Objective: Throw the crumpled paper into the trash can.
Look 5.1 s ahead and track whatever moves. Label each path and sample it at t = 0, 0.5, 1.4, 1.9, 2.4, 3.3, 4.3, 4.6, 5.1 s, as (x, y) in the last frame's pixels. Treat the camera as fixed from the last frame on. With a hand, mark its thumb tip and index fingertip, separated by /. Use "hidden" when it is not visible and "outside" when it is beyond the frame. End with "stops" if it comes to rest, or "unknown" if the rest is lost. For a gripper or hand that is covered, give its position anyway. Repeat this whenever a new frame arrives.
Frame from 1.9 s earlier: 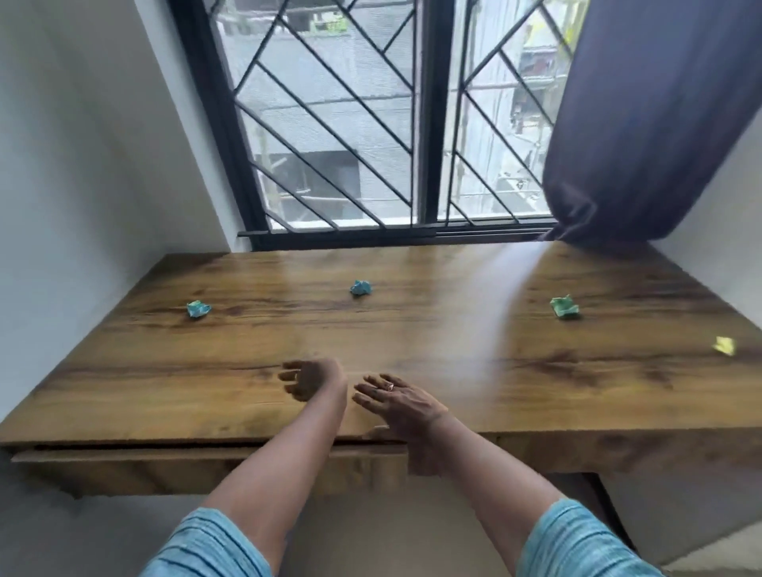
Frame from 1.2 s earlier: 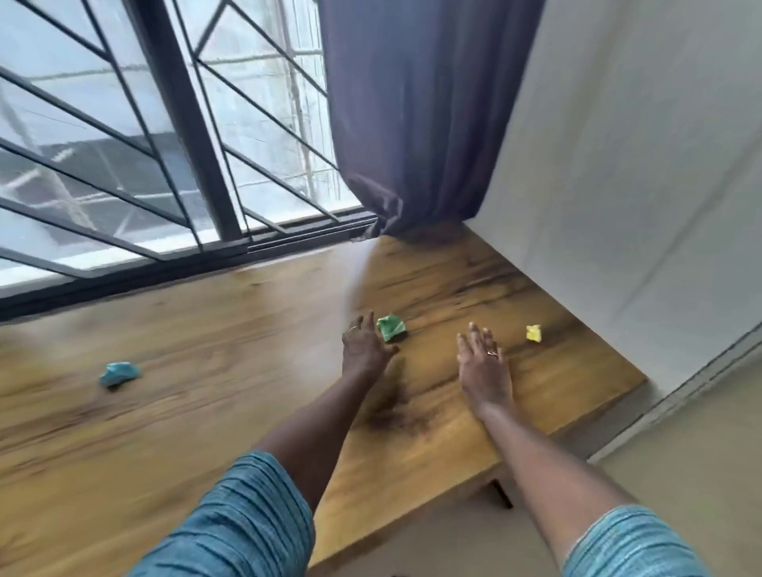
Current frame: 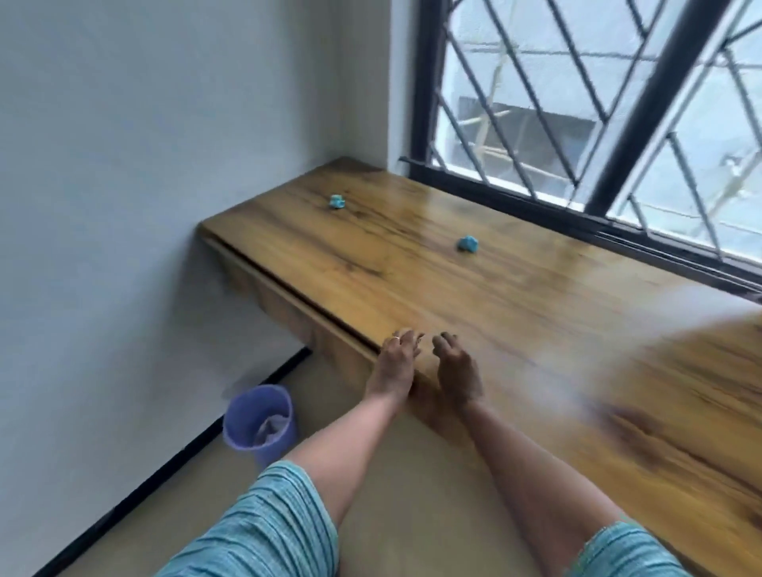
crumpled green paper: hidden hidden (239, 416) (238, 395) hidden hidden hidden hidden hidden
crumpled blue paper: (337, 202) (337, 202) (337, 202) (337, 202) (337, 202) (337, 202) (333, 209) (276, 227) (217, 342)
crumpled blue paper: (468, 244) (468, 244) (468, 244) (468, 244) (468, 244) hidden (383, 221) (303, 233) (240, 331)
left hand: (413, 354)/(419, 338) (216, 374)/(227, 358) (246, 420)/(238, 418) (230, 419)/(234, 413) (213, 324)/(222, 319) (356, 214)/(360, 197) (334, 210)/(334, 201) (280, 232)/(278, 221) (218, 344)/(216, 338)
right hand: (433, 378)/(431, 362) (244, 364)/(244, 367) (259, 409)/(255, 406) (247, 395)/(243, 401) (216, 324)/(218, 329) (456, 239)/(459, 227) (373, 233)/(375, 225) (298, 250)/(295, 241) (229, 340)/(228, 331)

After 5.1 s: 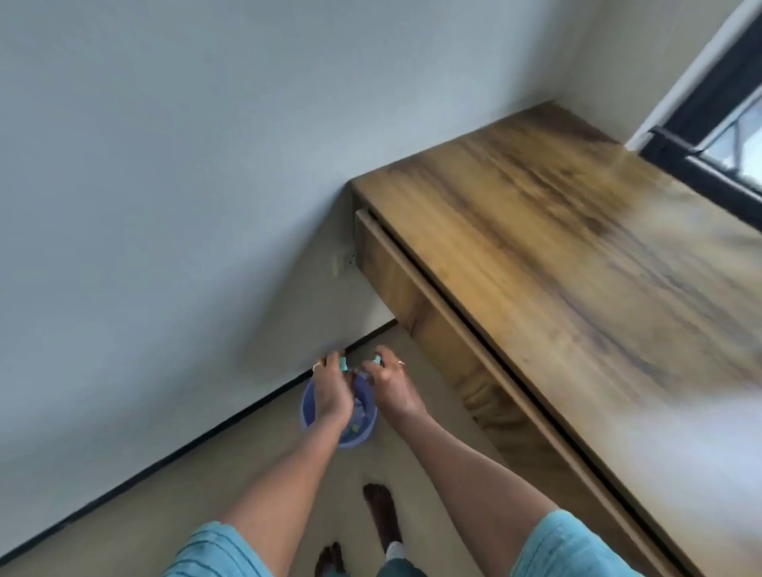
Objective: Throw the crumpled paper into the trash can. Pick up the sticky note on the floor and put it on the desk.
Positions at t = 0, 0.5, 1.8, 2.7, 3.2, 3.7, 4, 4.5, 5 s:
crumpled blue paper: (343, 363) (332, 397) hidden hidden hidden hidden hidden hidden hidden
crumpled blue paper: (377, 359) (347, 378) hidden hidden hidden hidden hidden hidden hidden
green sticky note pad: outside outside outside outside outside outside outside outside (151, 505)
left hand: (345, 369)/(340, 354) (342, 395)/(326, 392) outside outside outside outside outside outside outside
right hand: (366, 377)/(362, 357) (354, 390)/(348, 371) outside outside outside outside outside outside (130, 542)/(146, 516)

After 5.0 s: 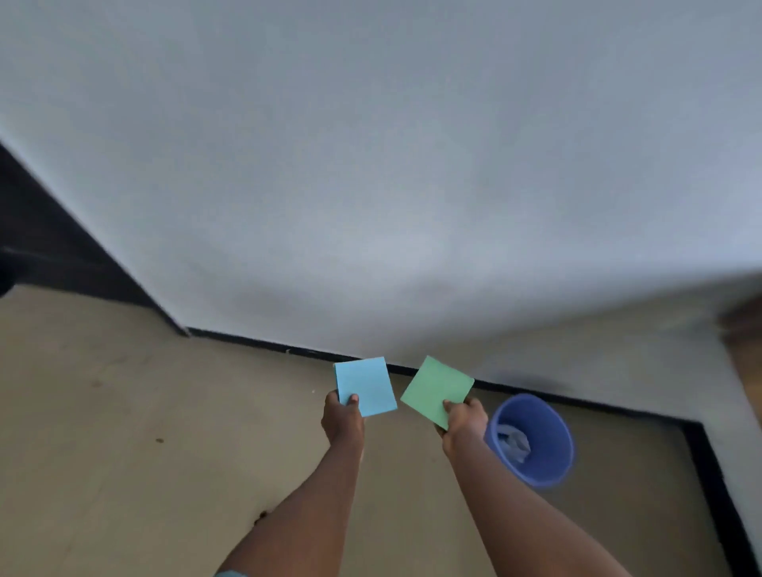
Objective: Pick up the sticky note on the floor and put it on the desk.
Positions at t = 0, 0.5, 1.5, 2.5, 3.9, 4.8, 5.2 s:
blue sticky note pad: (366, 387) (670, 360) outside outside stops
green sticky note pad: (437, 391) outside outside hidden hidden hidden hidden
left hand: (353, 400)/(346, 398) (654, 377)/(638, 343) outside outside outside outside outside
right hand: (443, 406)/(450, 397) outside outside outside/(617, 558) outside outside outside

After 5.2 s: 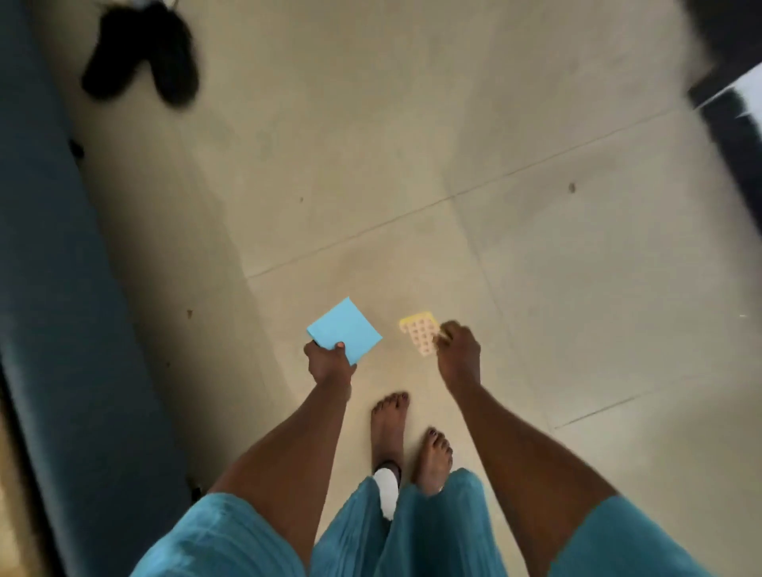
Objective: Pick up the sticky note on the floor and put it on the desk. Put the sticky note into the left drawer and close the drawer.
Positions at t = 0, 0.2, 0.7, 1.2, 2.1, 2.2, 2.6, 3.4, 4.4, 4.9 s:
blue sticky note pad: (345, 331) (415, 325) hidden hidden hidden hidden hidden hidden hidden hidden
yellow sticky note pad with patterned back: (421, 332) (508, 392) hidden hidden hidden hidden hidden hidden hidden hidden
left hand: (334, 339)/(318, 337) (407, 343)/(386, 327) unknown
right hand: (442, 342)/(439, 336) (519, 410)/(513, 399) unknown

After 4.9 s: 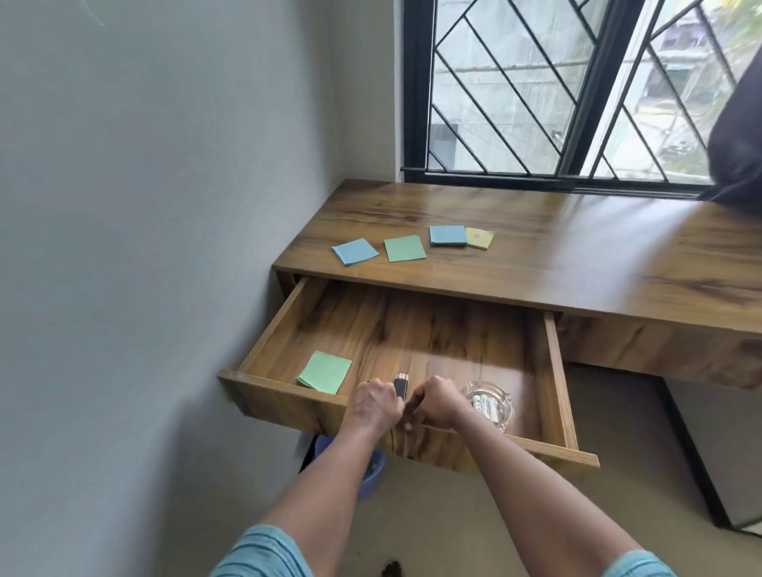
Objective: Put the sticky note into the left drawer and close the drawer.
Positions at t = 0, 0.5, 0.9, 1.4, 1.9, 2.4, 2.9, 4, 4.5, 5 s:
blue sticky note pad: (355, 251) (355, 251) (355, 251) (355, 251) (360, 254) (358, 261) (418, 340) (439, 393) stops
green sticky note pad: (405, 247) (405, 247) (405, 247) (405, 247) (401, 250) (411, 269) (493, 351) (501, 411) (501, 410) (505, 417)
wooden desk drawer: (402, 375) (398, 391) (393, 403) stops
left hand: (398, 391)/(387, 406) (394, 446)/(375, 437) unknown
right hand: (411, 426)/(409, 414) (400, 486)/(399, 468) (402, 501)/(392, 497) (410, 311)/(416, 313) (401, 241)/(421, 244) (415, 268)/(435, 264) (505, 352)/(518, 340) (492, 411)/(500, 389) (493, 394)/(502, 372) (485, 264)/(486, 263)

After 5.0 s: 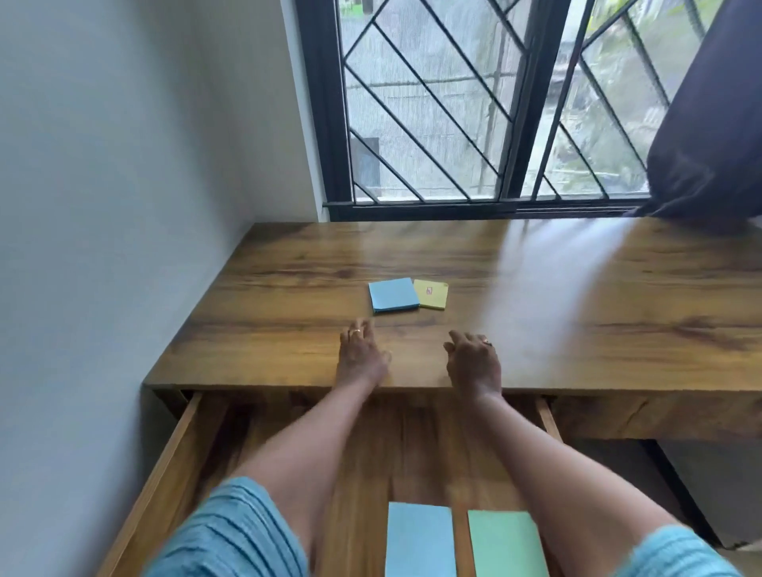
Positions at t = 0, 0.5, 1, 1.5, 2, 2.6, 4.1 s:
blue sticky note pad: (393, 295) (399, 293) (377, 316) (285, 486) (256, 537) (254, 550) outside
yellow sticky note pad with patterned back: (431, 294) (427, 292) (412, 325) (355, 477) (316, 539) (305, 547) outside
wooden desk drawer: (357, 500) (357, 500) (357, 500) (357, 500) (357, 500) (357, 500) (363, 543)
left hand: (389, 347)/(369, 317) (405, 315)/(388, 282) (379, 342)/(366, 292) (282, 531)/(284, 434) (248, 575)/(259, 481) outside/(260, 495) outside
right hand: (452, 345)/(451, 339) (423, 314)/(430, 278) (402, 346)/(419, 308) (349, 516)/(359, 438) (312, 573)/(323, 490) (308, 574)/(317, 494) outside

